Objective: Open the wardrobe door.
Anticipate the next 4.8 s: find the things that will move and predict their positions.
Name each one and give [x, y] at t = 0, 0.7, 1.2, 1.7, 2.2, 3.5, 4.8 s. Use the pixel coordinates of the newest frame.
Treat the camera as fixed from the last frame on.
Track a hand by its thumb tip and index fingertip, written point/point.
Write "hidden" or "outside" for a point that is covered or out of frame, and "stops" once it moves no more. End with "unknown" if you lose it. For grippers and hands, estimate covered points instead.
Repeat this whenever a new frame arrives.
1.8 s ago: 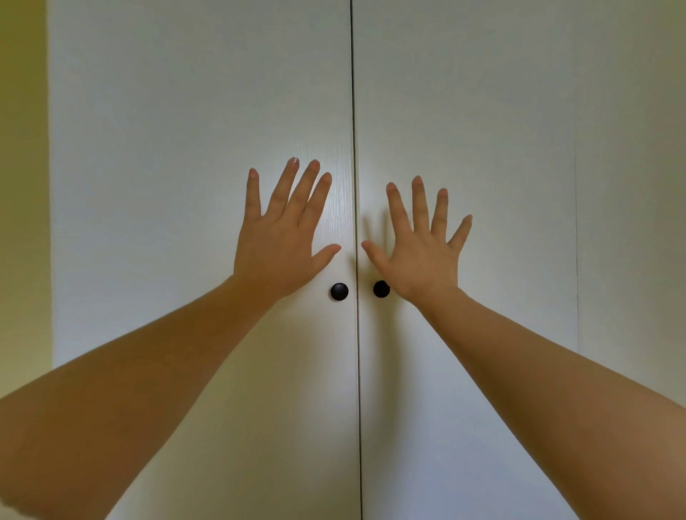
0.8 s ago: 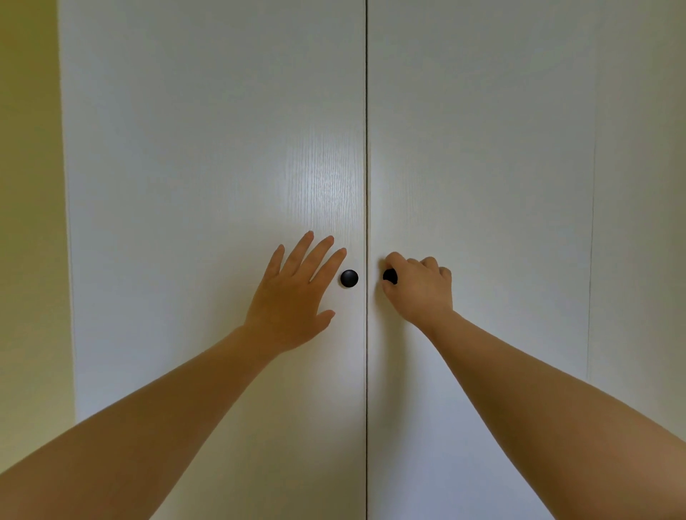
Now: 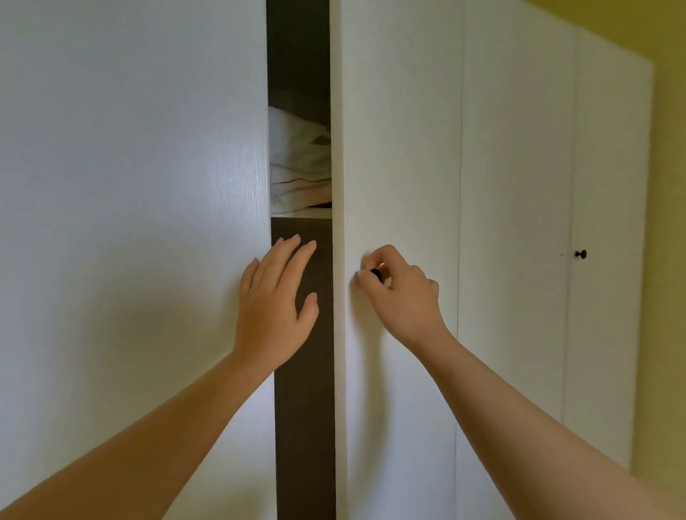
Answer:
white wardrobe door with black knob: [399, 257] [567, 273] [601, 270] [618, 283] stops
white wardrobe door with black knob: [134, 257] [134, 257] [134, 257] [134, 257] [134, 257] [75, 305] hidden
left hand: [313, 293]/[311, 245] [648, 342]/[648, 280] outside [588, 302]/[595, 276] [333, 279]/[340, 266] [196, 298]/[202, 273] unknown
right hand: [363, 262]/[365, 265] [681, 275]/[680, 277] outside outside/[670, 252] [402, 289]/[393, 273] [266, 313]/[255, 303] unknown

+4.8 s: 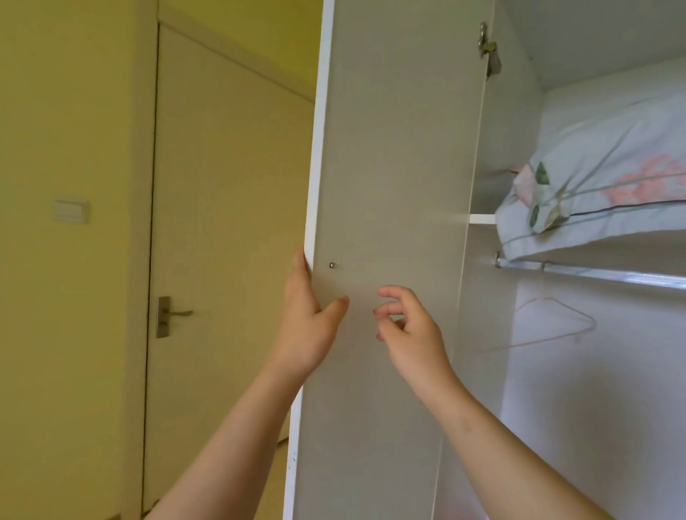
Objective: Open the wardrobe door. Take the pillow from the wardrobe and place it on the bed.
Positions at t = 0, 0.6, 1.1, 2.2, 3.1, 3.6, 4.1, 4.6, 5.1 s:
white wardrobe door with black knob: [386, 268] [504, 170] stops
floral pillow with green leaves: [622, 161] [622, 161] [622, 161] outside outside outside outside outside outside
left hand: [346, 293]/[334, 242] [404, 274]/[411, 246] [559, 211]/[569, 185] [612, 94]/[629, 86] [662, 171]/[670, 171] outside [673, 155]/[682, 107] outside outside
right hand: [381, 314]/[373, 291] [429, 270]/[423, 250] [630, 227]/[617, 207] outside outside outside outside outside outside

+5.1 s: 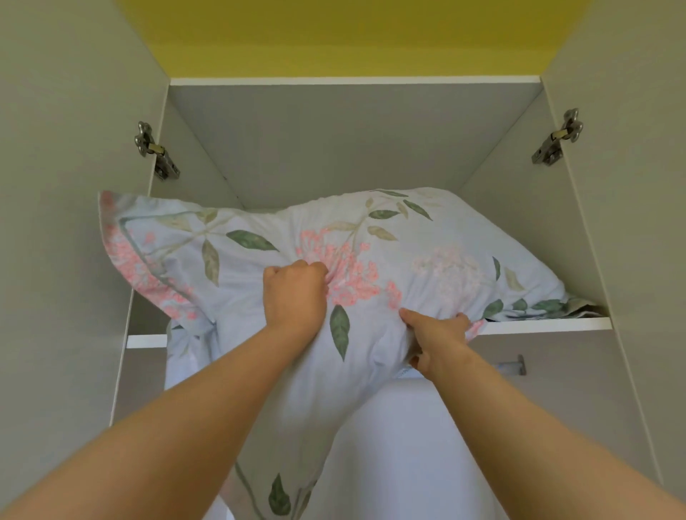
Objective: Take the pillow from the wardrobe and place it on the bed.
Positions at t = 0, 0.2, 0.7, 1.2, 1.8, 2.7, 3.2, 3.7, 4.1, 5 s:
floral pillow with green leaves: [338, 289] [338, 302] [357, 329] [355, 380] [412, 497] outside outside hidden hidden hidden
left hand: [320, 272]/[316, 275] [347, 289]/[333, 301] [351, 256]/[302, 214] [313, 242]/[287, 260] [314, 334]/[320, 332] outside outside unknown
right hand: [397, 307]/[448, 311] [409, 327]/[438, 317] [425, 319]/[426, 309] [451, 268]/[444, 275] [501, 338]/[490, 322] outside outside unknown

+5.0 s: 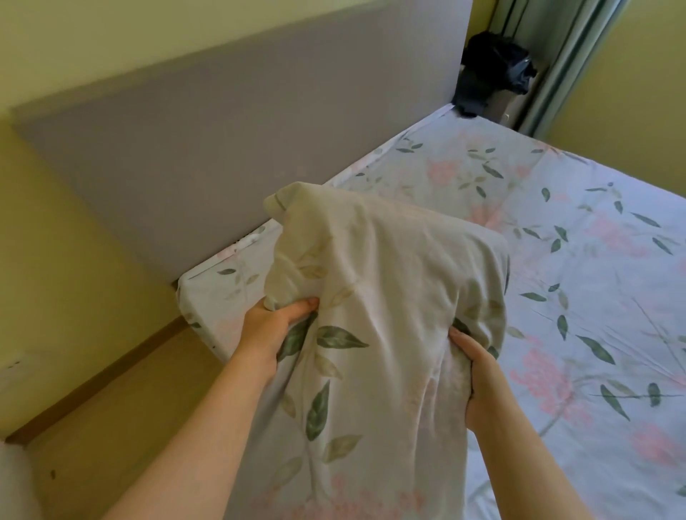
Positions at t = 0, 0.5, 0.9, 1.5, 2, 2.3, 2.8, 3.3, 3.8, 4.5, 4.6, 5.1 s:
floral pillow with green leaves: [370, 386] [380, 370] [336, 346] [289, 296] [322, 251] [326, 267] [325, 270] [319, 243] [313, 261] [296, 267] [298, 270] [299, 255]
left hand: [318, 299]/[310, 289] [333, 286]/[325, 278] [281, 259]/[281, 258] [252, 194]/[252, 197] [312, 139]/[302, 149] [316, 200]/[301, 189] [294, 236]/[287, 234] [284, 190]/[277, 180] [247, 241]/[234, 246] [206, 257]/[200, 258] [205, 262]/[199, 256] [228, 260]/[226, 254]
right hand: [439, 332]/[431, 332] [466, 323]/[452, 321] [395, 295]/[393, 301] [334, 242]/[332, 248] [380, 185]/[382, 204] [369, 233]/[394, 252] [341, 249]/[366, 262] [336, 216]/[358, 221] [298, 272]/[317, 286] [262, 291]/[282, 304] [264, 297]/[284, 310] [267, 289]/[289, 296]

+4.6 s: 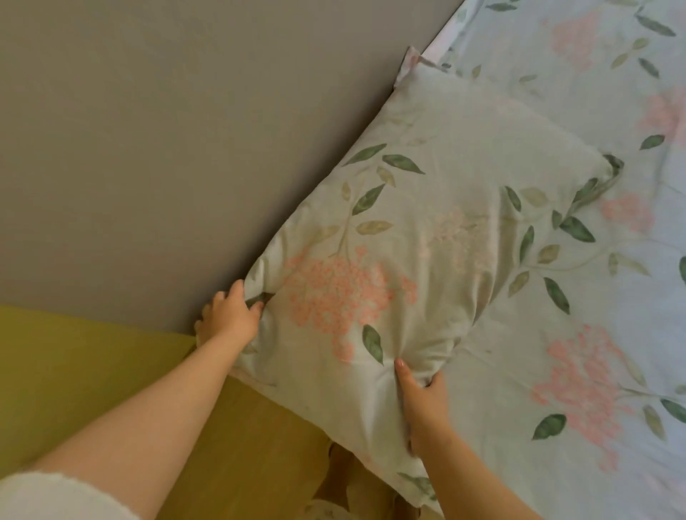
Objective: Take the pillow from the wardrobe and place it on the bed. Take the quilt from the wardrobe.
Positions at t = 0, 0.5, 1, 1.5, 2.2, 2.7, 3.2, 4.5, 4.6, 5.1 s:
floral pillow with green leaves: [402, 268] [412, 250] [412, 250] [412, 250] [412, 250] [412, 250] [412, 250] hidden hidden hidden
left hand: [257, 298]/[240, 284] [329, 317]/[311, 294] [601, 510]/[570, 478] outside outside unknown
right hand: [397, 353]/[421, 355] [435, 369]/[456, 357] outside outside outside unknown

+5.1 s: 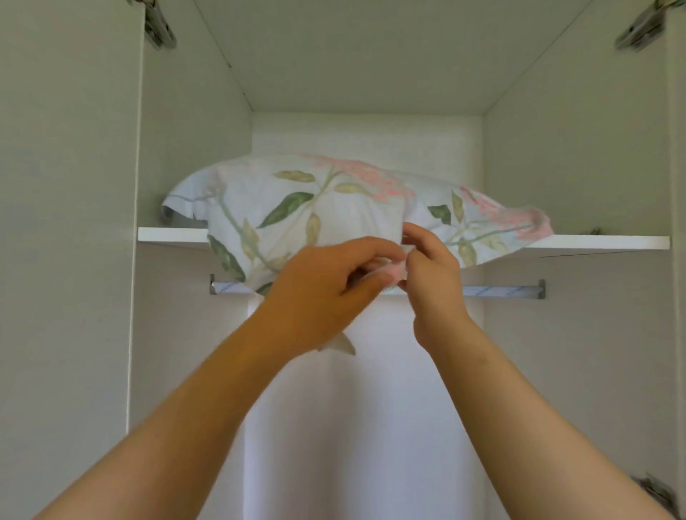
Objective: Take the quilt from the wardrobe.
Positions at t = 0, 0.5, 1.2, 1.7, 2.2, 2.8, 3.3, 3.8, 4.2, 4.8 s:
floral pillow with pink trim: [348, 214] [356, 216] [352, 230] [362, 279] [370, 276] [365, 291] [373, 290] [375, 280] [357, 322] [360, 421]
left hand: [403, 265]/[409, 252] [309, 226]/[324, 215] [334, 256]/[325, 200] [430, 308]/[405, 305] [333, 233]/[336, 245] [352, 208]/[304, 164] [316, 191]/[253, 183] [305, 191]/[250, 193] [310, 196]/[300, 203] [307, 294]/[299, 288]
right hand: [406, 257]/[389, 228] [425, 256]/[411, 232] [403, 265]/[439, 223] [497, 250]/[507, 226] [418, 242]/[469, 229] [378, 225]/[432, 193] [396, 206]/[457, 177] [424, 192]/[486, 181] [436, 219]/[467, 237] [452, 288]/[487, 305]

